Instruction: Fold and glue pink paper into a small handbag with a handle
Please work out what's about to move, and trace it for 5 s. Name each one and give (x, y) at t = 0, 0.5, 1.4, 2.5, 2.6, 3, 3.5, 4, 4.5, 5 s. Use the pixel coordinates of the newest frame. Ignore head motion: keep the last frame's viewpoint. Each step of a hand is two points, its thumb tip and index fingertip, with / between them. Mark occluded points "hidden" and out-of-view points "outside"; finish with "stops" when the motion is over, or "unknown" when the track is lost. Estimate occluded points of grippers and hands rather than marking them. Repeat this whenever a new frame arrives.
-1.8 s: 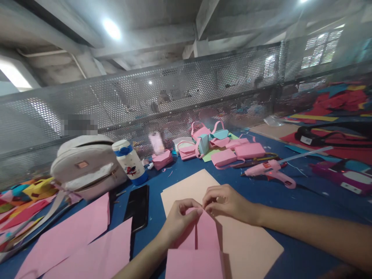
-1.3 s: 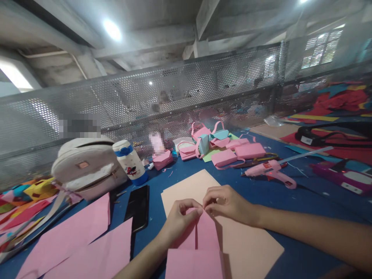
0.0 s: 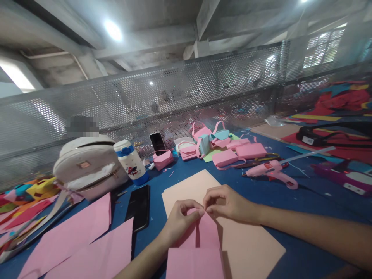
left hand: (207, 210)/(206, 216) (206, 211)/(207, 216) (206, 208)/(205, 214) (205, 210)/(207, 214) (205, 210)/(206, 215) (205, 210)/(206, 216) (205, 210)/(205, 215) (205, 210)/(206, 215) (201, 207)/(202, 209) (202, 214)/(204, 214)

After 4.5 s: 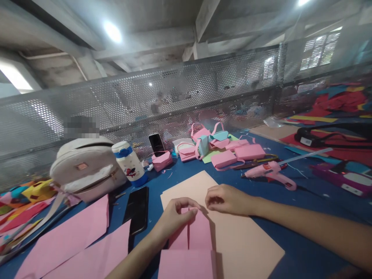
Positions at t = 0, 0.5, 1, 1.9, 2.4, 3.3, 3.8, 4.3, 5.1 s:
left hand: (200, 209)/(201, 211) (201, 216)/(203, 216) (203, 218)/(200, 218) (207, 215)/(203, 217) (205, 213)/(199, 216) stops
right hand: (212, 207)/(209, 211) (210, 209)/(207, 211) (205, 215)/(204, 217) (204, 212)/(204, 216) (208, 212)/(208, 216) (210, 218)/(209, 219) (206, 209)/(205, 208) (206, 201)/(208, 203) (245, 232)/(250, 232)

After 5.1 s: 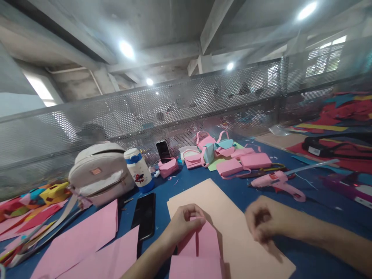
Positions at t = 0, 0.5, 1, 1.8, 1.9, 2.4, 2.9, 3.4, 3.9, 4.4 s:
folded pink paper handbag: (198, 253) (202, 250) (221, 237) (222, 244) (223, 243) (217, 225) (216, 223) (214, 210) (211, 210) (211, 216)
left hand: (210, 220)/(203, 221) (214, 215)/(206, 216) (217, 195)/(212, 190) (202, 224)/(202, 225) (201, 227)/(199, 229) (202, 213)/(201, 218) (202, 212)/(207, 211) (204, 217)/(196, 190) (205, 216)/(199, 201) (202, 215)/(206, 205)
right hand: (252, 240)/(257, 241) (297, 232)/(305, 244) (219, 205)/(235, 208) (226, 216)/(228, 220) (225, 214)/(225, 218) (222, 200)/(219, 203) (224, 209)/(214, 212) (223, 202)/(209, 190) (217, 211)/(208, 192) (220, 207)/(210, 205)

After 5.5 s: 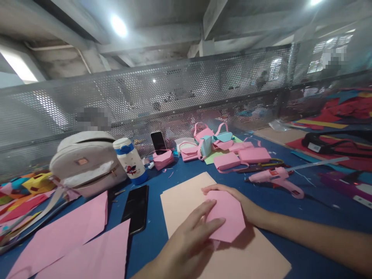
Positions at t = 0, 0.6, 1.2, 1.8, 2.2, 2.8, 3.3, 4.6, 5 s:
folded pink paper handbag: (225, 217) (207, 223) (211, 221) (210, 221) (209, 222) (210, 226) (212, 225) (189, 198) (195, 198)
left hand: (210, 243)/(226, 220) (216, 255)/(198, 187) (206, 255)/(210, 198) (204, 252)/(209, 200) (206, 252)/(196, 190) (213, 253)/(214, 206) (213, 252)/(214, 205) (179, 200)/(178, 210) (183, 203)/(188, 207)
right hand: (217, 196)/(206, 190) (213, 213)/(204, 190) (220, 225)/(212, 231) (227, 223)/(219, 214) (222, 220)/(219, 227) (221, 224)/(217, 228) (222, 220)/(217, 225) (204, 193)/(206, 177) (204, 198)/(203, 193)

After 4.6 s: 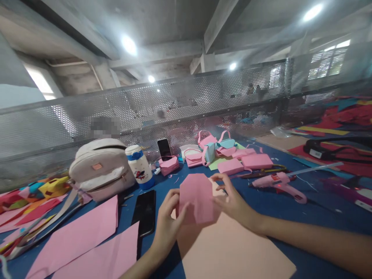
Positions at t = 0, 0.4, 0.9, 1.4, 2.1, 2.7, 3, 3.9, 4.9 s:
left hand: (188, 202)/(187, 211) (192, 205)/(196, 209) (188, 200)/(185, 190) (192, 209)/(194, 196) (192, 208)/(196, 204) (194, 208)/(200, 202) (196, 208)/(200, 203) (194, 208)/(199, 207) (195, 210)/(193, 215)
right hand: (210, 196)/(211, 180) (210, 200)/(209, 196) (213, 190)/(217, 187) (212, 202)/(205, 194) (210, 205)/(208, 200) (212, 204)/(202, 195) (210, 207)/(205, 200) (210, 204)/(209, 201) (211, 206)/(212, 208)

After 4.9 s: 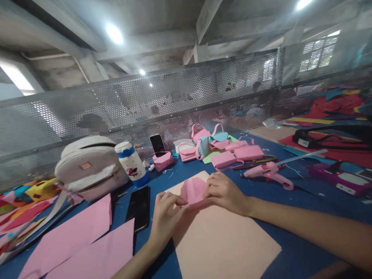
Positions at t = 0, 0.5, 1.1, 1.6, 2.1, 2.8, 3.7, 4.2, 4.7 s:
left hand: (187, 203)/(185, 208) (192, 203)/(195, 202) (185, 201)/(189, 208) (186, 202)/(185, 210) (196, 203)/(197, 205) (191, 202)/(194, 207) (184, 204)/(188, 208) (185, 204)/(187, 211) (191, 205)/(195, 211)
right hand: (202, 198)/(203, 200) (198, 203)/(200, 203) (202, 193)/(203, 196) (203, 191)/(203, 195) (199, 203)/(197, 204) (196, 202)/(198, 204) (203, 190)/(206, 191) (204, 191)/(206, 192) (197, 204)/(201, 205)

